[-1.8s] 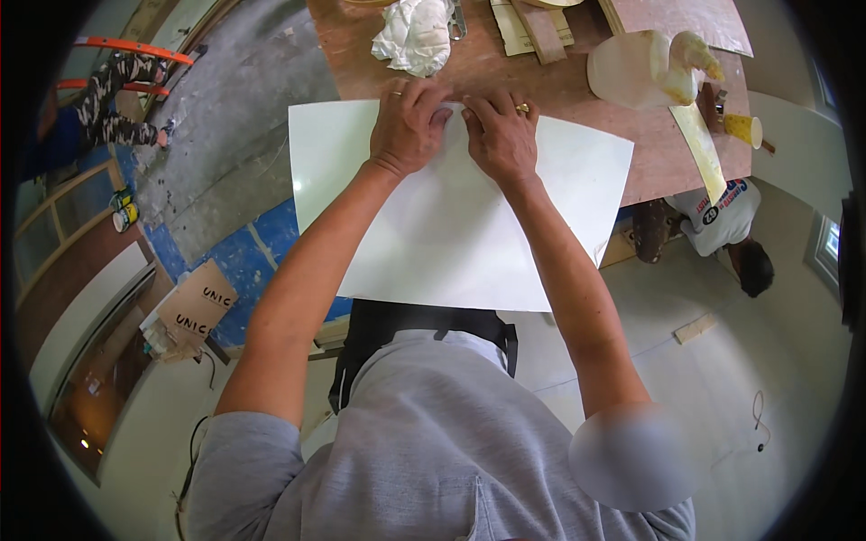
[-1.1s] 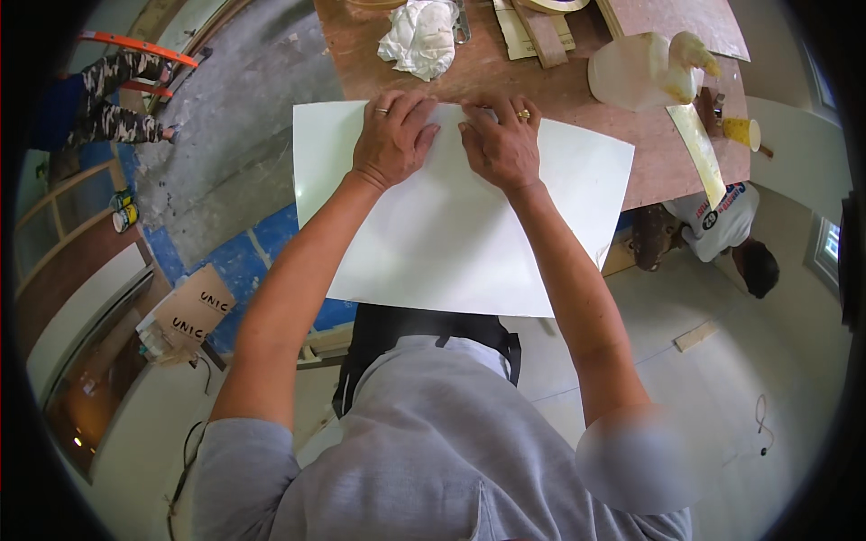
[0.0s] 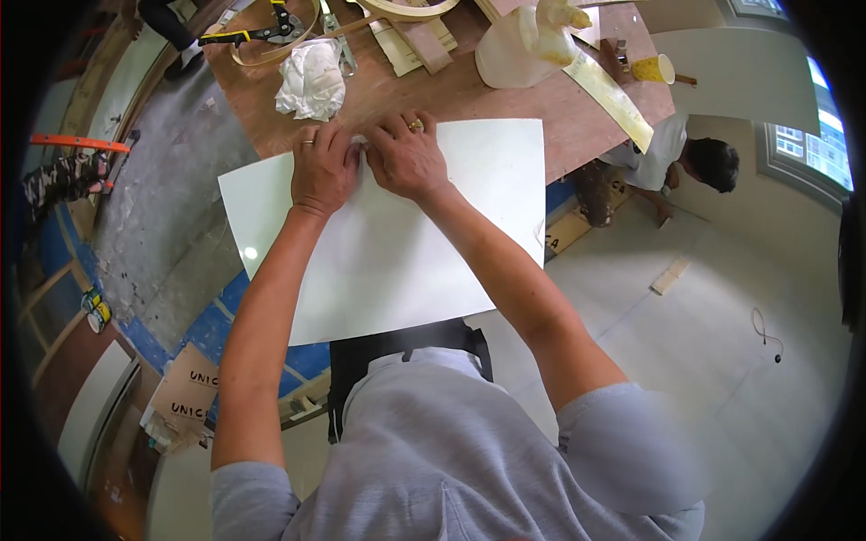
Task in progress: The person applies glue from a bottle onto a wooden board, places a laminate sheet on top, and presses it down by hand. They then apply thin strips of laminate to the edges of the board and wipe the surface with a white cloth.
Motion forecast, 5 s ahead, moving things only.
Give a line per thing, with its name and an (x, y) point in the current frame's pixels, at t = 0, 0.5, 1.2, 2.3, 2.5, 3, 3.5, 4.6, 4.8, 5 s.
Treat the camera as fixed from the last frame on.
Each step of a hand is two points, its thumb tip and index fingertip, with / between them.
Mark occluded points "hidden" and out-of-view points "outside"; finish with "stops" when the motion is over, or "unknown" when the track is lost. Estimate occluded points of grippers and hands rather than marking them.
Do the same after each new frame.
left hand: (355, 145)/(350, 134) (366, 136)/(361, 126) (422, 141)/(421, 128) (329, 167)/(308, 142) (355, 164)/(320, 135) (364, 180)/(343, 147) (367, 266)/(358, 227) (492, 158)/(465, 110) (459, 188)/(465, 150) (353, 205)/(340, 171)
right hand: (372, 149)/(371, 133) (434, 135)/(437, 115) (436, 137)/(430, 121) (445, 125)/(442, 114) (439, 129)/(438, 109) (429, 136)/(423, 110) (354, 172)/(358, 127) unknown

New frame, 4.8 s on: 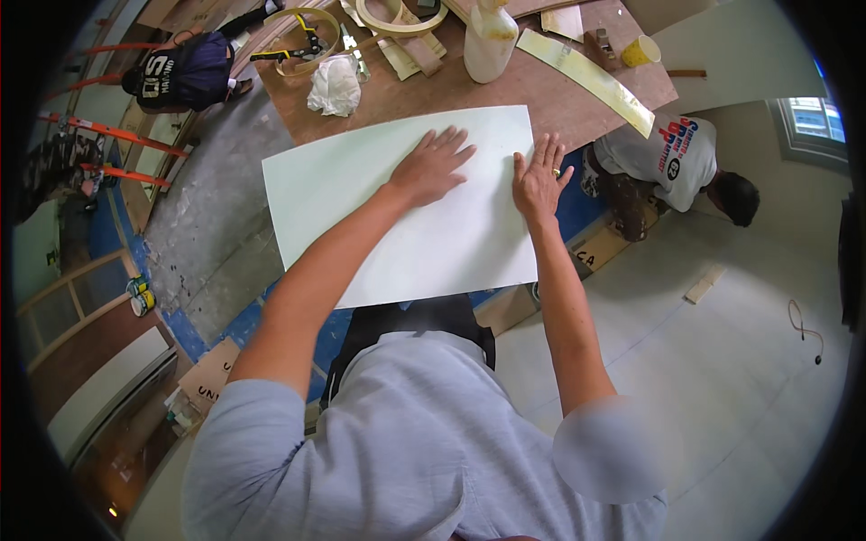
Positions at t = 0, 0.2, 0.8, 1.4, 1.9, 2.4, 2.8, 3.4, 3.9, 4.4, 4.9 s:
white laminated plywood board: (406, 207) (405, 209) (401, 211) (399, 211) (408, 203) (410, 208) (401, 212) (407, 211) (418, 209) (406, 214) (315, 185)
left hand: (461, 175)/(465, 142) (365, 185)/(355, 154) (279, 237)/(253, 230) (282, 227)/(271, 226) (269, 219)/(266, 219) (288, 323)/(282, 320) (282, 295)/(269, 289) (345, 155)/(327, 124) (327, 153)/(303, 136) (302, 172)/(292, 168) (158, 89)/(156, 106)
right hand: (518, 155)/(548, 136) (518, 160)/(546, 137) (455, 126)/(464, 100) (545, 175)/(559, 170) (533, 178)/(548, 168) (552, 164)/(570, 156) (435, 138)/(447, 102) (547, 187)/(571, 181) (524, 198)/(525, 202) (533, 211)/(531, 216) (493, 78)/(486, 85)

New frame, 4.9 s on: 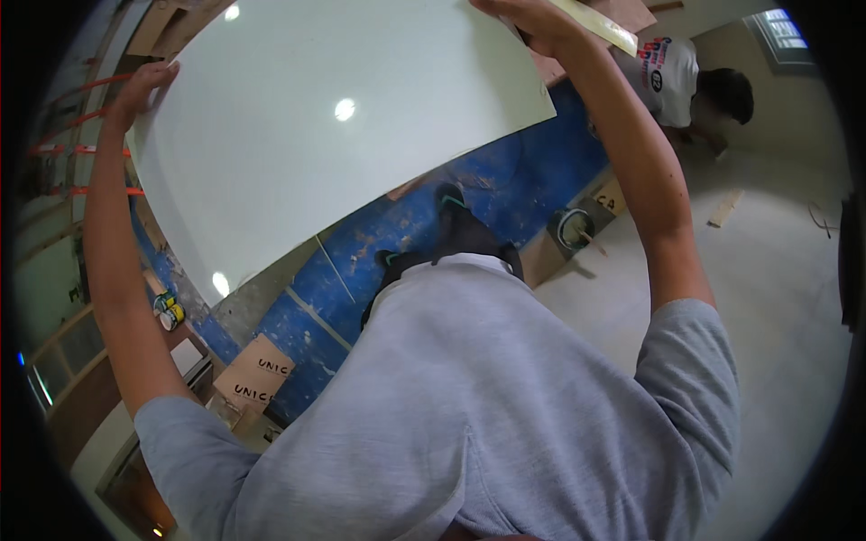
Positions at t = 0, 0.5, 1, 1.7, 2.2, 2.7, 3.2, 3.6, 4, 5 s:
white laminated plywood board: (332, 115) (312, 116) (263, 119) (287, 171) (285, 187) (396, 166) (420, 153) (425, 151) (410, 154) (403, 150)
left hand: (178, 63)/(175, 81) (155, 134)/(146, 145) (135, 128)/(142, 134) (169, 165)/(176, 168) (165, 165)/(155, 159) (313, 103)/(299, 99) (346, 87)/(329, 66) (306, 147)/(303, 158) (398, 225)/(417, 227) (385, 217)/(365, 224)
right hand: outside/(470, 12) (459, 59)/(461, 56) outside (361, 60)/(408, 40) (396, 67)/(405, 76) (519, 136)/(530, 142) (534, 137)/(545, 143) (537, 136)/(546, 138) (539, 135)/(545, 129) (474, 213)/(438, 175)

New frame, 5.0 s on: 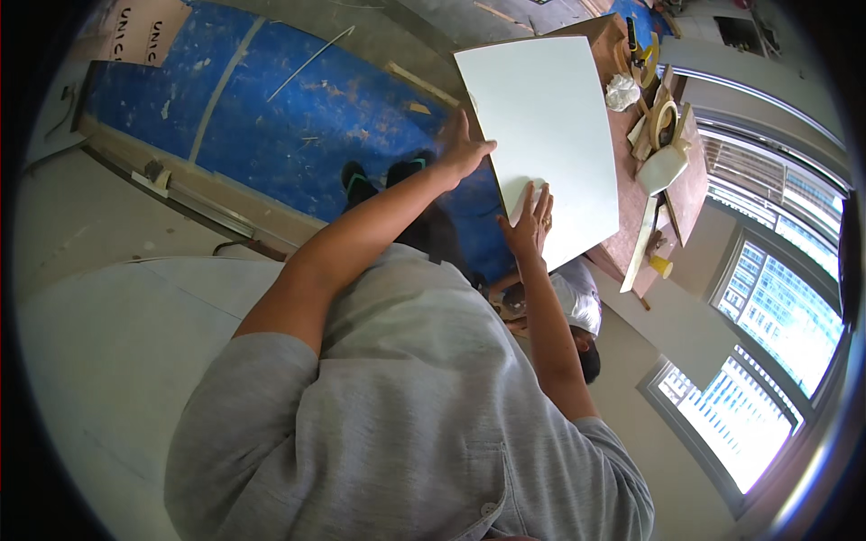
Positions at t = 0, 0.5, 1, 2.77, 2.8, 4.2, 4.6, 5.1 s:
curled beige edge banding strip: (641, 59) (641, 59) (641, 59) (641, 59) (641, 59) (640, 54) (650, 59) (660, 75)
left hand: (493, 142)/(457, 112) (475, 92)/(455, 91) (467, 71)/(468, 82) (637, 100)/(647, 93) (637, 100)/(648, 93) (631, 95)/(634, 93) (637, 101)/(636, 100) (634, 106)/(635, 103)
right hand: (499, 219)/(533, 182) (485, 232)/(523, 202) (541, 245)/(534, 249) (480, 303)/(475, 300) (471, 306)/(466, 305) (500, 301)/(497, 299) (524, 286)/(522, 282) (635, 186)/(640, 180)

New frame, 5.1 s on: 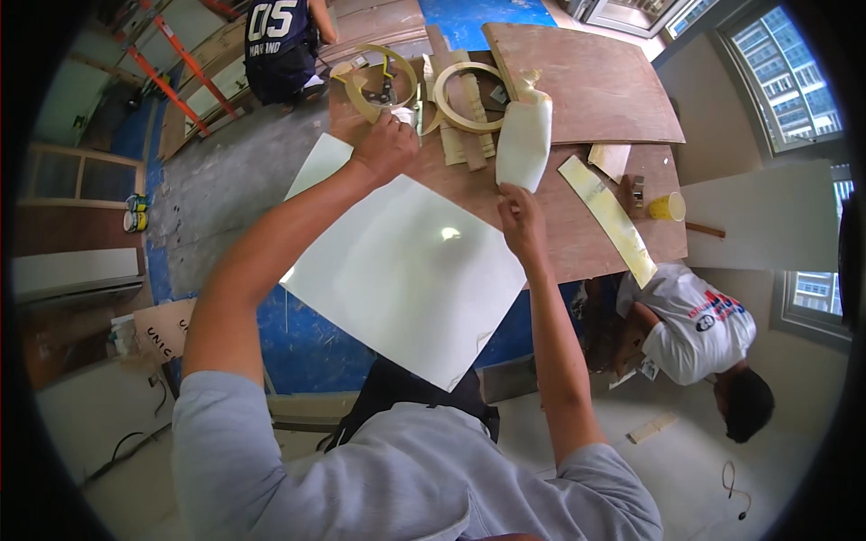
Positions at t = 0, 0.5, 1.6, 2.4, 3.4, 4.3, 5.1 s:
white laminated plywood board: (403, 257) (403, 257) (403, 257) (403, 257) (359, 278) (422, 180) (448, 195)
curled beige edge banding strip: (379, 84) (361, 298) (358, 410) (330, 389) (193, 313) (119, 52) (717, 147)
left hand: (401, 143)/(402, 138) (302, 285)/(329, 268) (316, 393)/(324, 385) (293, 394)/(292, 379) (191, 332)/(194, 319) (53, 203)/(48, 156) (614, 72)/(674, 43)
right hand: (501, 200)/(504, 184) (407, 324)/(410, 239) (426, 421)/(427, 415) (405, 394)/(405, 379) (392, 368)/(357, 328) (524, 207)/(528, 155) (617, 251)/(688, 222)

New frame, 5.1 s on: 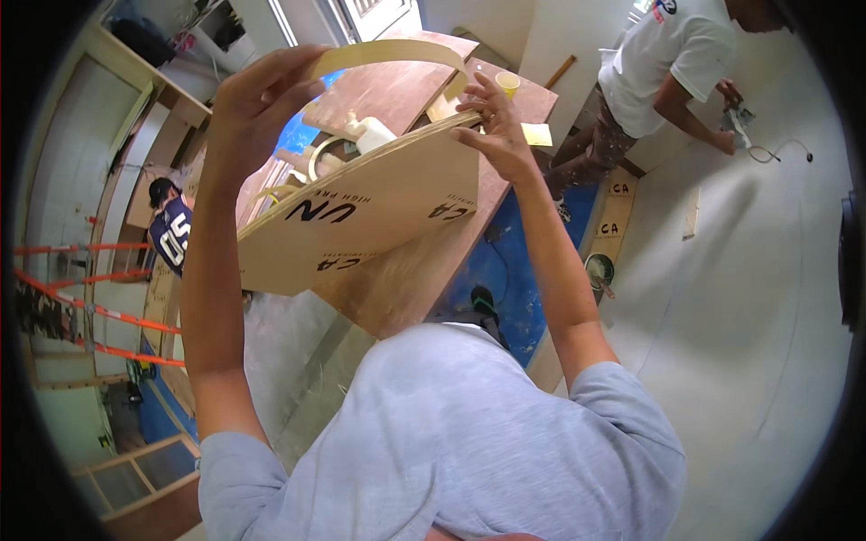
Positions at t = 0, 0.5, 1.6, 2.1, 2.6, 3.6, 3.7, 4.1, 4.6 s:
curled beige edge banding strip: (372, 51) (381, 87) (375, 151) (369, 154) (369, 155) (378, 148) (375, 147) (369, 151) (368, 153)
left hand: (315, 87)/(320, 53) (297, 121)/(305, 92) (300, 201)/(306, 178) (296, 204)/(300, 182) stops
right hand: (451, 133)/(473, 76) (500, 99)/(473, 83) (481, 107)/(477, 99) (478, 107)/(476, 95) (477, 112)/(474, 100) (469, 124)/(476, 112) (468, 123)/(473, 112) (462, 123)/(467, 116) (461, 124)/(466, 117)

